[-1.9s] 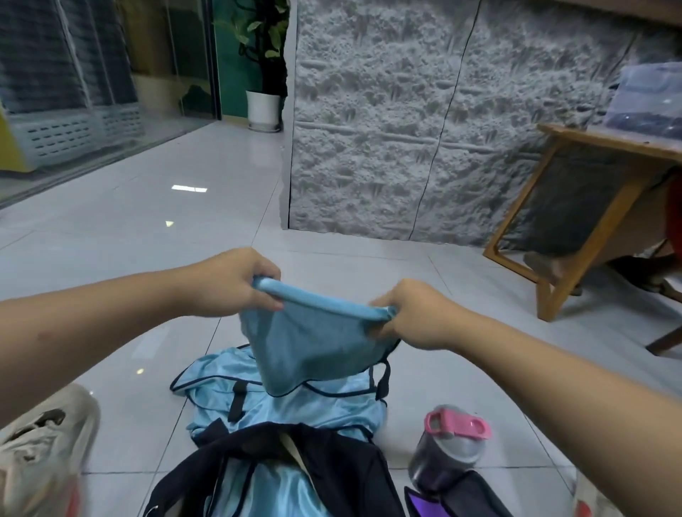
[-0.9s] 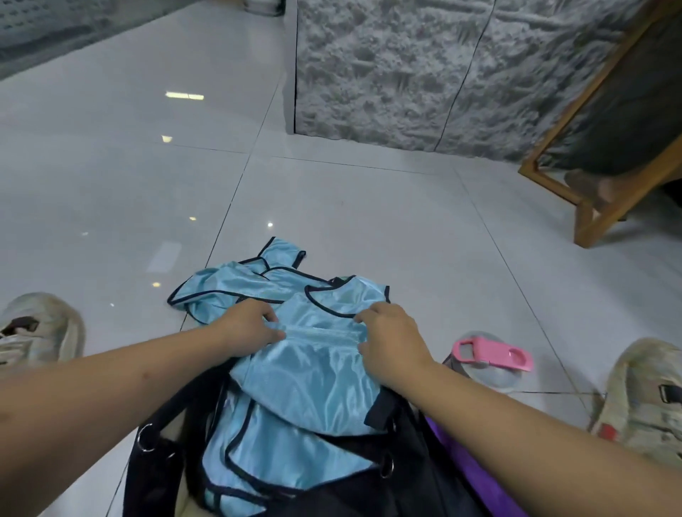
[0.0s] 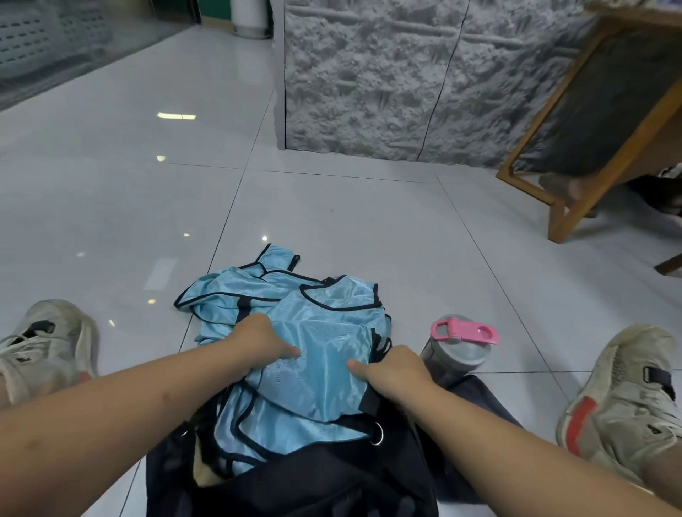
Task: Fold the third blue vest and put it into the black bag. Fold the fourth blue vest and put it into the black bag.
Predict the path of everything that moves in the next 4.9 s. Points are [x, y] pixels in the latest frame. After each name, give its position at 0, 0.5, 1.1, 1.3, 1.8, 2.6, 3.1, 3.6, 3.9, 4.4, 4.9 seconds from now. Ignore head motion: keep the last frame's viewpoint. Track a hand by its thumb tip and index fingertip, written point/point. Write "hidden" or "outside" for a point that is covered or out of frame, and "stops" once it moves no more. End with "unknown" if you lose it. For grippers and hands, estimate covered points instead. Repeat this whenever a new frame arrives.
light blue vest with black trim: [317, 373] [313, 372] [282, 373] [278, 423] [280, 423] [267, 391] [275, 392] [267, 385] [277, 398] stops
light blue vest with black trim: [336, 302] [336, 302] [336, 302] [336, 302] [336, 302] [336, 302] [336, 302] [336, 302] [336, 302] [320, 305] [335, 304]
left hand: [301, 350]/[273, 345] [296, 359]/[295, 351] [246, 378]/[266, 361] [233, 437]/[256, 422] [249, 426]/[254, 361] [302, 416]/[307, 414] [305, 433]/[316, 409] [324, 437]/[333, 380] [313, 349]/[321, 352] [287, 313]/[283, 293] [312, 313]/[310, 305]
right hand: [349, 361]/[378, 375] [338, 353]/[361, 352] [321, 365]/[320, 359] [317, 433]/[308, 423] [337, 428]/[311, 386] [343, 409]/[335, 369] [330, 381]/[339, 355] [331, 375]/[315, 373] [330, 318]/[315, 316] [360, 307]/[362, 302] [350, 299]/[356, 300]

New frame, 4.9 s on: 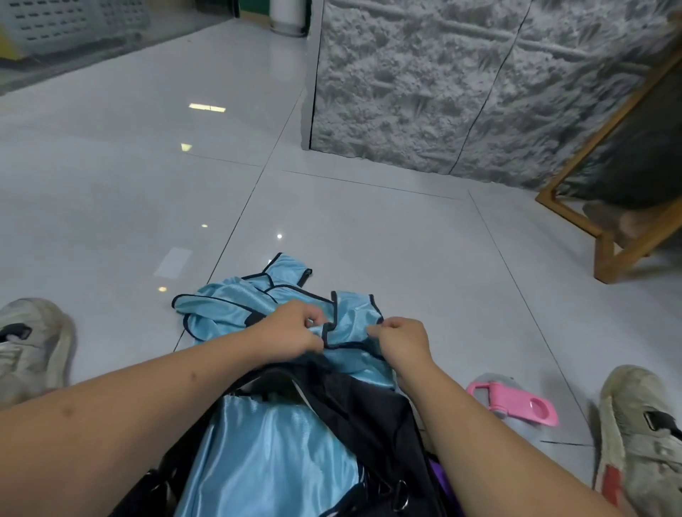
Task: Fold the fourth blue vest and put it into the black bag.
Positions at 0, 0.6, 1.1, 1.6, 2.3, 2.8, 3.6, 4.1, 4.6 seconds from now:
light blue vest with black trim: [350, 341] [336, 353] [338, 350] [330, 320] hidden hidden [165, 103] [221, 142] [265, 210]
left hand: [321, 352]/[319, 341] [331, 337]/[325, 319] [323, 308]/[327, 291] [312, 246]/[322, 231] [351, 186]/[376, 158] [339, 153]/[342, 117] [238, 88]/[194, 66] [250, 93]/[292, 118] [296, 38]/[322, 90]
right hand: [368, 335]/[375, 339] [345, 345]/[358, 349] [385, 377]/[379, 379] [383, 303]/[372, 303] [376, 125]/[361, 131] [357, 123]/[355, 132] outside outside [412, 161]/[391, 232]

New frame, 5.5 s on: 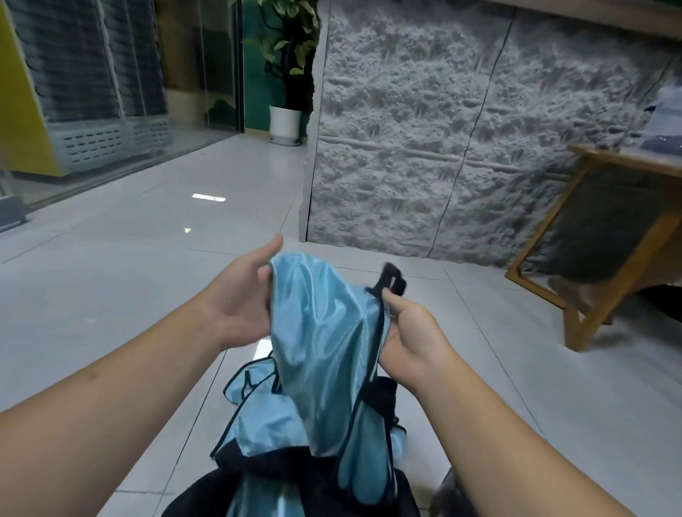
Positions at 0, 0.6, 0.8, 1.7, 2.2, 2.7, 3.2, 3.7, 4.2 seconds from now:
light blue vest with black trim: [328, 357] [330, 353] [338, 379] [322, 472] [323, 451] [321, 471] [286, 492] outside outside
left hand: [295, 246]/[317, 275] [318, 271]/[307, 267] [326, 287]/[315, 298] [268, 490]/[255, 487] [302, 397]/[295, 391] [307, 431]/[298, 415] [263, 472]/[282, 427] outside outside/[271, 500]
right hand: [373, 296]/[349, 301] [401, 307]/[368, 285] [395, 320]/[367, 305] [405, 504]/[415, 504] [386, 418]/[399, 421] [351, 449]/[366, 448] [343, 498]/[331, 434] outside outside/[326, 494]

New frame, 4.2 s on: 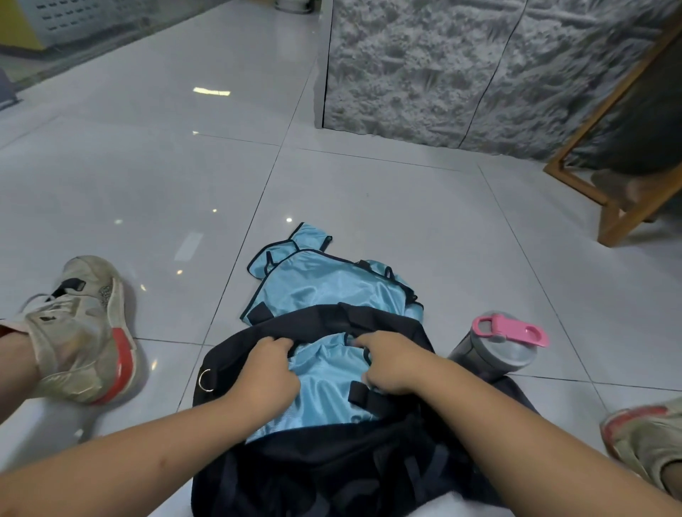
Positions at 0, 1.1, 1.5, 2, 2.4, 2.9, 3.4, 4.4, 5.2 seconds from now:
light blue vest with black trim: [325, 389] [331, 368] [298, 357] [334, 380] stops
light blue vest with black trim: [325, 286] [325, 286] [325, 286] [357, 287] [362, 284] [372, 262] [371, 269] [372, 237] [364, 253]
left hand: [286, 369]/[299, 350] [382, 411]/[383, 368] [379, 399]/[359, 375] [325, 261]/[332, 254] [359, 288]/[353, 276] [358, 240]/[360, 241] [350, 223]/[351, 223] [348, 212]/[356, 220] [311, 283]/[312, 257]
right hand: [371, 373]/[349, 348] [406, 393]/[408, 389] [393, 362]/[387, 368] [395, 299]/[400, 295] [395, 308]/[397, 297] [384, 220]/[389, 218] [381, 273]/[377, 265] [402, 192]/[399, 185] [398, 209]/[390, 205]

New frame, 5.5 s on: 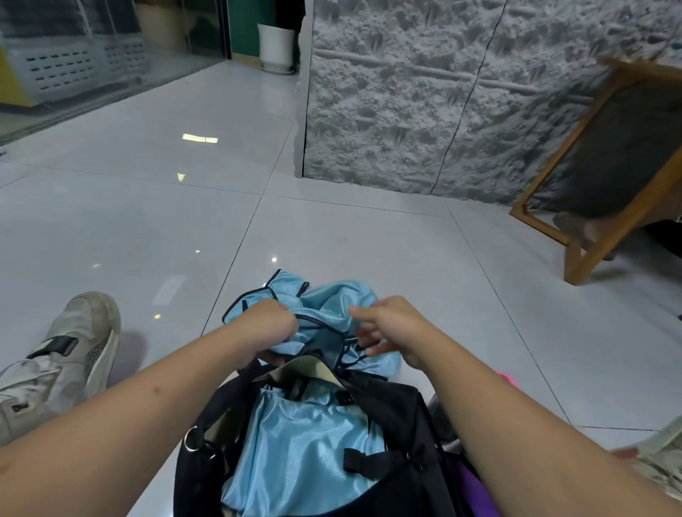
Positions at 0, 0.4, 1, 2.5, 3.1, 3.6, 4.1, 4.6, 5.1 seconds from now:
light blue vest with black trim: [330, 317] [330, 319] [317, 313] [336, 290] [340, 293] [355, 267] [321, 266] [311, 274] [315, 276]
left hand: [280, 337]/[284, 327] [301, 330]/[293, 301] [300, 291]/[282, 306] [330, 228]/[325, 234] [352, 195]/[332, 238] [349, 213]/[348, 211] [298, 203]/[307, 190] [308, 218]/[312, 207] [300, 208]/[298, 199]
right hand: [352, 327]/[358, 332] [339, 369]/[355, 368] [337, 333]/[336, 330] [357, 275]/[333, 239] [338, 243]/[339, 249] [358, 202]/[357, 213] [345, 280]/[343, 266] [341, 295]/[321, 276] [334, 338]/[362, 326]

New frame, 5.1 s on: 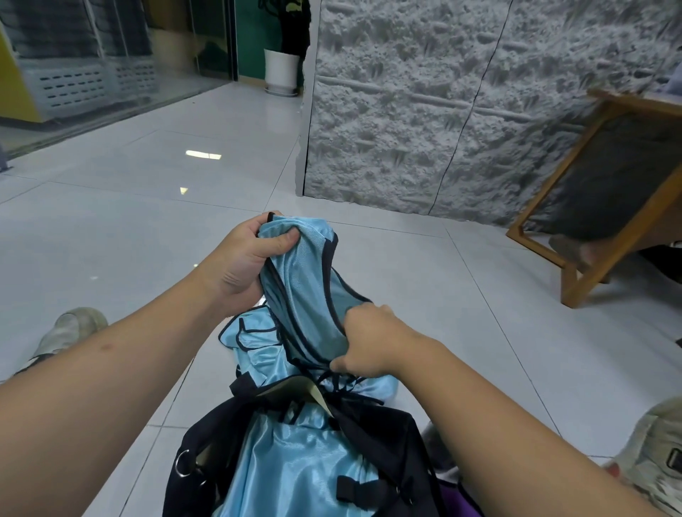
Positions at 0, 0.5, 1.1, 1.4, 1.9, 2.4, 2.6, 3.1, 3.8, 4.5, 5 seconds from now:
light blue vest with black trim: [312, 298] [330, 253] [361, 206] [385, 202] [392, 231] [346, 255] [354, 248] [352, 250] [351, 278] [324, 418] [323, 419]
left hand: [299, 233]/[297, 223] [303, 108]/[306, 106] outside outside/[321, 26] [377, 147]/[395, 137] [308, 176]/[314, 183] [330, 153]/[327, 163] [308, 176]/[328, 171] [302, 247]/[304, 241] [275, 393]/[284, 377] [307, 369]/[282, 370]
right hand: [329, 361]/[358, 349] [351, 269]/[389, 265] [419, 153]/[439, 140] [427, 106]/[428, 79] [444, 122]/[435, 125] [394, 176]/[408, 126] [404, 169]/[398, 156] [416, 194]/[404, 176] [402, 246]/[415, 254] [373, 396]/[366, 390] [335, 395]/[369, 389]

